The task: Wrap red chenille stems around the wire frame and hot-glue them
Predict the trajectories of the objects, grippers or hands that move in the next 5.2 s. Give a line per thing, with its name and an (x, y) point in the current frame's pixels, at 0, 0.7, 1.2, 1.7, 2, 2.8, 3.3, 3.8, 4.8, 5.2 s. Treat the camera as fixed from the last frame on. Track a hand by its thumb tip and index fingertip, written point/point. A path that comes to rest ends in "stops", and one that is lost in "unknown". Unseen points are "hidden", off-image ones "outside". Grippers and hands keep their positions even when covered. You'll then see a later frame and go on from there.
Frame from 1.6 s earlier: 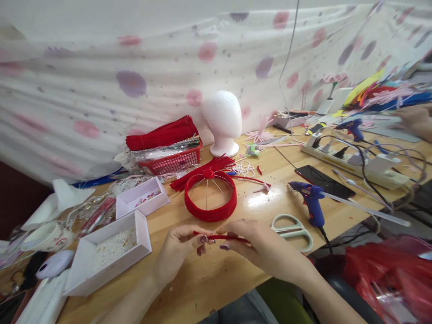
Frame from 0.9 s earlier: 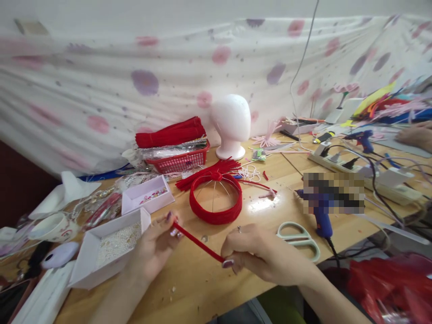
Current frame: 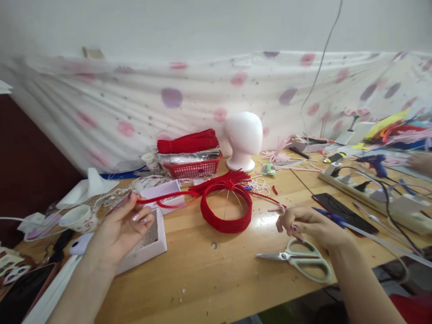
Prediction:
long red chenille stem: (174, 194) (220, 275) (226, 275) (227, 243) (247, 237) (248, 244) (220, 220) (239, 262) (226, 256) (236, 229)
left hand: (141, 198)/(135, 201) (170, 225)/(174, 227) (202, 226)/(205, 234) (171, 228)/(168, 231) (186, 236)/(182, 237) (186, 222)/(185, 226) (191, 222)/(186, 225) (225, 244)/(226, 246) (174, 233)/(171, 236) (178, 241)/(170, 252)
right hand: (290, 226)/(289, 235) (253, 216)/(235, 206) (247, 215)/(247, 227) (299, 232)/(306, 232) (318, 227)/(322, 226) (312, 221)/(316, 221) (295, 220)/(293, 220) (241, 246)/(232, 234) (263, 230)/(255, 215) (278, 223)/(282, 219)

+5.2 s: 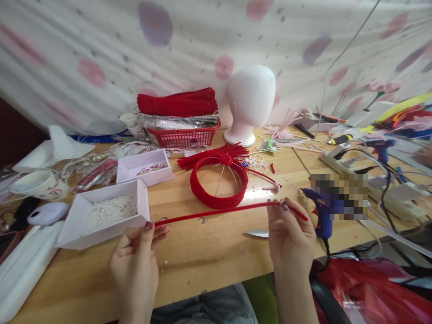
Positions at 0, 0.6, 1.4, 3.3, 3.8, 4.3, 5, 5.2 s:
long red chenille stem: (228, 210) (237, 229) (235, 250) (313, 276) (315, 266) (300, 235) (227, 220) (229, 220)
left hand: (157, 220)/(150, 229) (174, 236)/(160, 232) (234, 225)/(241, 225) (229, 229)/(241, 231) (203, 220)/(213, 222) (192, 216)/(203, 214) (180, 220)/(180, 220) (188, 223)/(191, 222)
right hand: (278, 206)/(283, 202) (297, 205)/(300, 197) (253, 216)/(255, 209) unknown

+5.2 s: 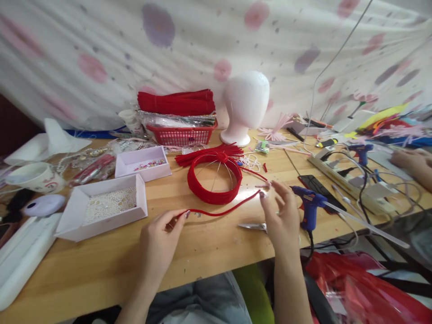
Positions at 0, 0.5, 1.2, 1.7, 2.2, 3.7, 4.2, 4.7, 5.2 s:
long red chenille stem: (224, 212) (225, 226) (234, 196) (225, 197) (220, 196) (236, 194) (234, 193) stops
left hand: (186, 215)/(188, 215) (214, 220)/(212, 229) (193, 178)/(201, 173) (192, 187)/(197, 178) (201, 189)/(206, 187) (191, 186)/(202, 186) (188, 184)/(197, 183) (200, 197)/(206, 187) (198, 195)/(205, 187)
right hand: (257, 194)/(267, 183) (219, 223)/(219, 231) (225, 193)/(221, 195) (214, 194)/(213, 199) (213, 193)/(213, 198) (227, 194)/(228, 199) (220, 193)/(222, 199) (219, 193)/(220, 198) (220, 193)/(219, 196)

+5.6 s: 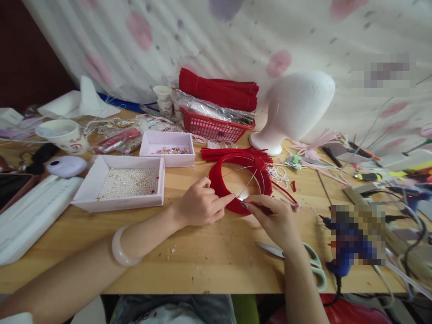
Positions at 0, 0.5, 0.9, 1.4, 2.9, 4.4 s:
long red chenille stem: (262, 208) (264, 211) (269, 234) (183, 238) (183, 260) (182, 263)
blue hot glue gun: (345, 243) (345, 243) (345, 243) (348, 243) (271, 240) (281, 250)
left hand: (224, 202)/(235, 196) (223, 206)/(231, 204) (245, 215)/(242, 211) (224, 169)/(215, 185) (221, 189)/(228, 187) (222, 191)/(228, 188)
right hand: (247, 203)/(243, 205) (248, 204)/(243, 204) (253, 224)/(249, 225) (340, 248)/(362, 259) (252, 234)/(261, 250) (261, 241)/(266, 258)

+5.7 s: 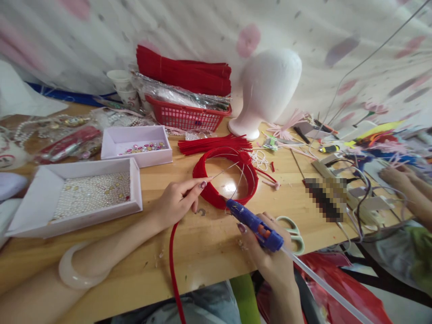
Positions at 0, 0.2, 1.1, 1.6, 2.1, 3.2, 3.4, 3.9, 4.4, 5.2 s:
long red chenille stem: (172, 265) (172, 265) (172, 264) (172, 265) (172, 266) (183, 269) (197, 286) (271, 323) (251, 232) (239, 233)
blue hot glue gun: (257, 226) (260, 228) (268, 234) (270, 234) (269, 236) (312, 208) stops
left hand: (205, 184)/(211, 180) (205, 184)/(211, 179) (204, 184)/(211, 180) (204, 185)/(209, 180) (204, 185)/(209, 179) (206, 185)/(198, 204) (211, 186)/(206, 206) (243, 190)/(229, 210) (233, 217)/(215, 216) (238, 228)/(214, 235)
right hand: (239, 223)/(251, 239) (242, 225)/(254, 241) (250, 229)/(254, 240) (253, 230)/(256, 239) (252, 231)/(254, 237) (321, 258)/(313, 249) (227, 251)/(228, 228) (237, 237)/(229, 244) (250, 234)/(241, 219) (255, 237)/(240, 233)

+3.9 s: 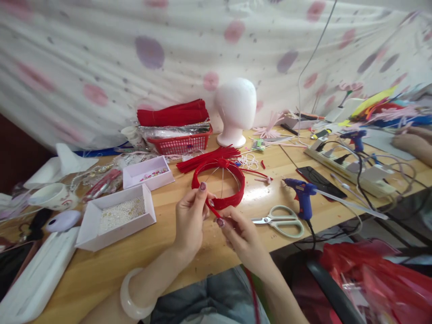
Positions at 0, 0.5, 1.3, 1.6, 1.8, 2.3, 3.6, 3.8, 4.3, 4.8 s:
long red chenille stem: (246, 271) (234, 217) (224, 219) (228, 222) (228, 220) (230, 201) (229, 198) stops
left hand: (207, 182)/(210, 201) (214, 206)/(206, 211) (219, 213)/(206, 224) (219, 217)/(208, 221) (215, 213)/(210, 217) (212, 196)/(209, 200) (199, 205)/(211, 199) stops
right hand: (219, 220)/(217, 228) (235, 219)/(228, 210) (239, 220)/(226, 220) (239, 223)/(227, 225) (235, 220)/(231, 224) (235, 202)/(233, 204) (234, 197)/(230, 201) stops

